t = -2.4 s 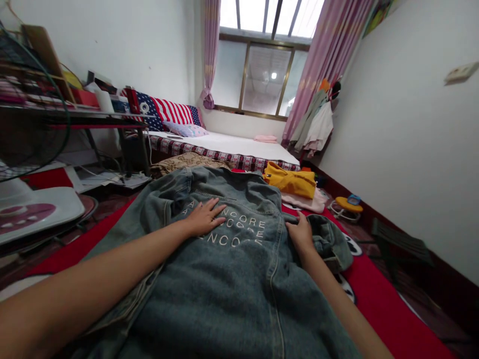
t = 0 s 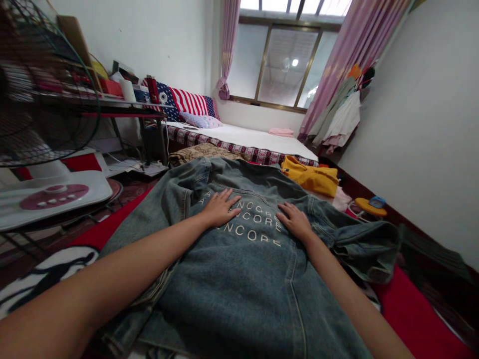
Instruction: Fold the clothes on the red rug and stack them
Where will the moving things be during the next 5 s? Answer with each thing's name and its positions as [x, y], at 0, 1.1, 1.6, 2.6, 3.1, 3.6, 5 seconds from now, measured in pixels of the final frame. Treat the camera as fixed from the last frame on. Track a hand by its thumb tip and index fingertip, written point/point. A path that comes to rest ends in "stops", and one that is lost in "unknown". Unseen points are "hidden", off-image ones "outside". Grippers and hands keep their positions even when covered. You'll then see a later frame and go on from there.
blue denim jacket: [243, 247] [243, 247] [237, 246] [242, 263] [232, 259] [231, 257] [242, 251]
right hand: [277, 214]/[278, 206] [280, 225]/[277, 213] [327, 297]/[302, 267] unknown

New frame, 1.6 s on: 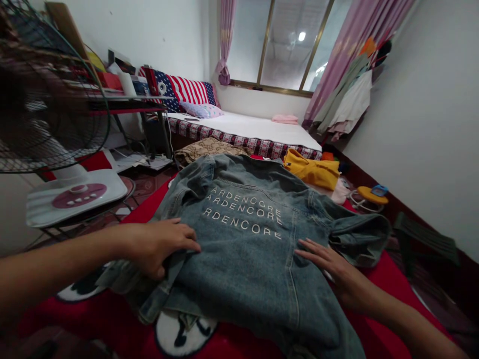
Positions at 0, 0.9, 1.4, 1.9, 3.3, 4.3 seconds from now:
blue denim jacket: [243, 237] [247, 252] [238, 248] [238, 246] [247, 240] [248, 245]
left hand: [162, 274]/[201, 252] [178, 292]/[186, 285] [189, 203]/[206, 190] [200, 178]/[199, 176] [243, 199]/[241, 190] [243, 199]/[241, 191]

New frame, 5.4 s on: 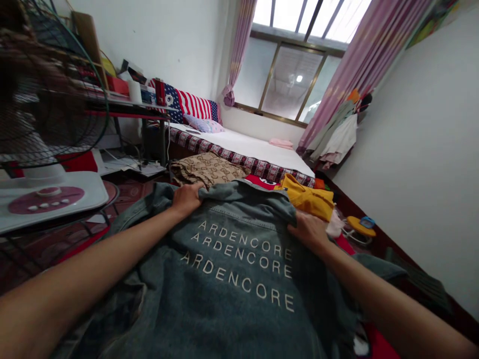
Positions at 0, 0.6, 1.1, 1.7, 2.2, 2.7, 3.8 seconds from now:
blue denim jacket: [236, 277] [242, 262] [241, 259] [251, 271] [255, 281] [267, 279] [274, 264]
left hand: [202, 193]/[205, 191] [229, 235]/[233, 219] [172, 201]/[165, 192] [237, 134]/[239, 131] [166, 309]/[177, 275] [188, 304]/[204, 283] [245, 240]/[248, 221]
right hand: [291, 219]/[295, 215] [260, 233]/[263, 221] [260, 242]/[261, 231] [247, 255]/[241, 240] [256, 244]/[248, 227] [270, 222]/[264, 210] [309, 208]/[307, 202]

